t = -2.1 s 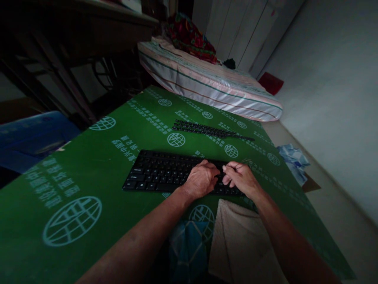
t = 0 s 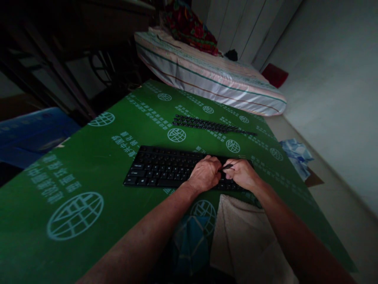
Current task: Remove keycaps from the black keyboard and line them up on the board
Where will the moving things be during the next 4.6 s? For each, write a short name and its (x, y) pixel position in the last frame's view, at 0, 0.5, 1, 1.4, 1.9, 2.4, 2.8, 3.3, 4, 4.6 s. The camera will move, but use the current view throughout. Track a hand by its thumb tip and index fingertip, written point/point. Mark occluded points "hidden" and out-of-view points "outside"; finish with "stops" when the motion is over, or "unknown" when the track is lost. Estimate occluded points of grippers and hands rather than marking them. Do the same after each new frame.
wire keycap puller with black handle: (227, 166) (226, 167) (226, 165) (227, 166) (228, 165) (230, 166) (232, 166) (233, 168) (237, 168) (237, 169)
left hand: (218, 174)/(220, 173) (219, 173)/(220, 173) (220, 170)/(219, 173) (217, 171)/(219, 174) (218, 173)/(220, 173) (218, 173)/(222, 171) (217, 174)/(223, 170) (220, 174)/(224, 172) (224, 176)/(227, 169) (220, 173)/(225, 165)
right hand: (224, 171)/(224, 174) (224, 171)/(225, 177) (219, 169)/(219, 167) (222, 168)/(222, 170) (223, 167)/(224, 168) (221, 168)/(224, 169) (224, 169)/(226, 167) (226, 170)/(228, 170) stops

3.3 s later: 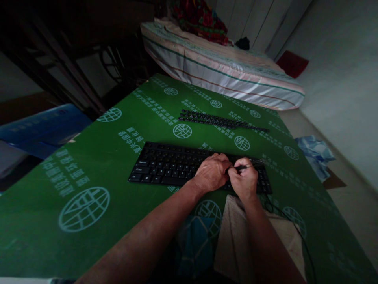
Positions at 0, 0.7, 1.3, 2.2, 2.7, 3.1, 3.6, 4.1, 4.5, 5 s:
large black keycap: hidden hidden hidden hidden hidden (223, 163) (225, 162) (226, 157) (228, 156) (226, 159)
left hand: (227, 173)/(231, 171) (231, 175)/(234, 168) (226, 172)/(232, 164) (226, 171)/(231, 162) (226, 170)/(229, 161) (225, 170)/(231, 162) (224, 162)/(228, 161) (224, 159)/(226, 156) (224, 159)/(225, 152) (225, 158)/(224, 151)
right hand: (233, 169)/(235, 168) (235, 167)/(240, 168) (234, 165)/(238, 168) (234, 165)/(238, 169) (232, 165)/(235, 167) (232, 164)/(232, 167) (231, 167)/(231, 171) (238, 165)/(235, 164) (237, 161)/(235, 154) (224, 165)/(219, 154)

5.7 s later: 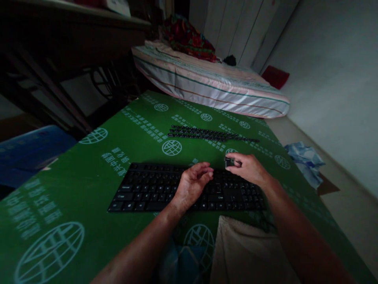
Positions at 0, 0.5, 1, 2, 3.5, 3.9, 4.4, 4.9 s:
large black keycap: (229, 162) (236, 145) (231, 142) stops
left hand: (213, 175)/(211, 166) (212, 179)/(214, 172) (212, 181)/(216, 175) stops
right hand: (228, 168)/(225, 159) (233, 149)/(232, 142) (228, 146)/(227, 140) (228, 147)/(227, 140) (248, 162)/(247, 165) (234, 178)/(235, 179) (230, 180)/(229, 182) (230, 179)/(229, 182)

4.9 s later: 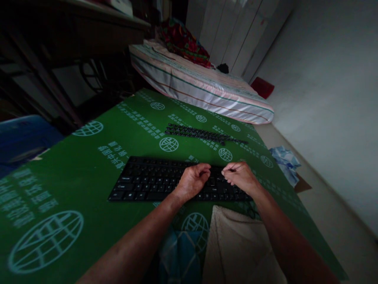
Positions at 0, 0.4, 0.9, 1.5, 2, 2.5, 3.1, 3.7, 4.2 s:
wire keycap puller with black handle: (232, 170) (235, 173) (230, 173) (233, 174) (236, 174) (247, 172) (245, 172) (231, 178) (230, 178)
left hand: (208, 175)/(212, 169) (208, 174)/(212, 169) (211, 177)/(215, 172) (218, 180)/(222, 179) (219, 180)/(222, 178) (219, 176)/(221, 171) (220, 175)/(221, 171) stops
right hand: (223, 173)/(222, 176) (223, 174)/(224, 175) (221, 174)/(224, 174) (226, 176)/(228, 177) (225, 173)/(230, 176) (240, 165)/(237, 163) (241, 166)/(238, 162) (226, 176)/(222, 173) (224, 175)/(220, 171)

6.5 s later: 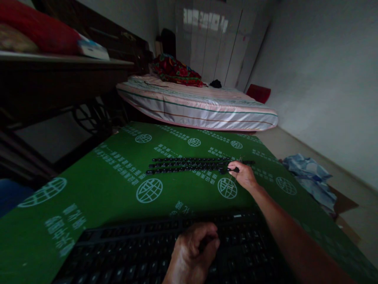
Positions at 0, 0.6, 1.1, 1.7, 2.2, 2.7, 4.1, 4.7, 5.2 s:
wire keycap puller with black handle: (236, 170) (235, 169) (235, 169) (234, 168) (235, 168) (257, 176) (243, 231) stops
left hand: (215, 242)/(219, 239) (215, 244)/(220, 241) (214, 244)/(219, 243) (214, 246)/(219, 243) (215, 245)/(220, 243) (214, 237)/(218, 231) (211, 230)/(212, 222) (215, 233)/(218, 226) (218, 242)/(225, 234)
right hand: (230, 172)/(228, 167) (229, 172)/(227, 166) (229, 171)/(228, 166) (229, 170)/(227, 165) (229, 170)/(227, 165) (249, 171)/(243, 166) (225, 233)/(237, 246) (225, 232)/(232, 241) (233, 231)/(234, 230)

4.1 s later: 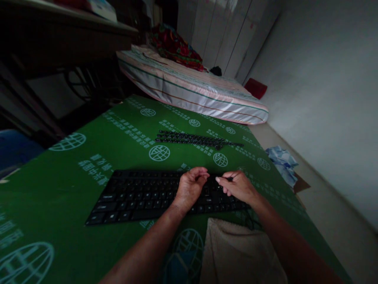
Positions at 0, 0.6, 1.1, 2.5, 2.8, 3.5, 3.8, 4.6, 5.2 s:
wire keycap puller with black handle: (229, 179) (228, 180) (227, 182) (231, 183) (232, 183) (232, 183) (229, 184) (225, 180) (231, 154)
small black keycap: hidden hidden hidden hidden (217, 182) (216, 177) (216, 176) (213, 175) (227, 152)
left hand: (208, 177)/(208, 173) (209, 180)/(212, 177) (210, 187)/(216, 183) (213, 183)/(216, 187) (212, 183)/(217, 188) (214, 179)/(215, 177) (214, 179)/(215, 176) (214, 179)/(214, 177) (212, 182)/(214, 176)
right hand: (216, 180)/(223, 188) (216, 181)/(220, 187) (221, 182)/(222, 181) (220, 179)/(223, 185) (223, 180)/(219, 186) (229, 175)/(222, 167) (224, 180)/(219, 173) (219, 179)/(211, 179) (228, 155)/(226, 151)

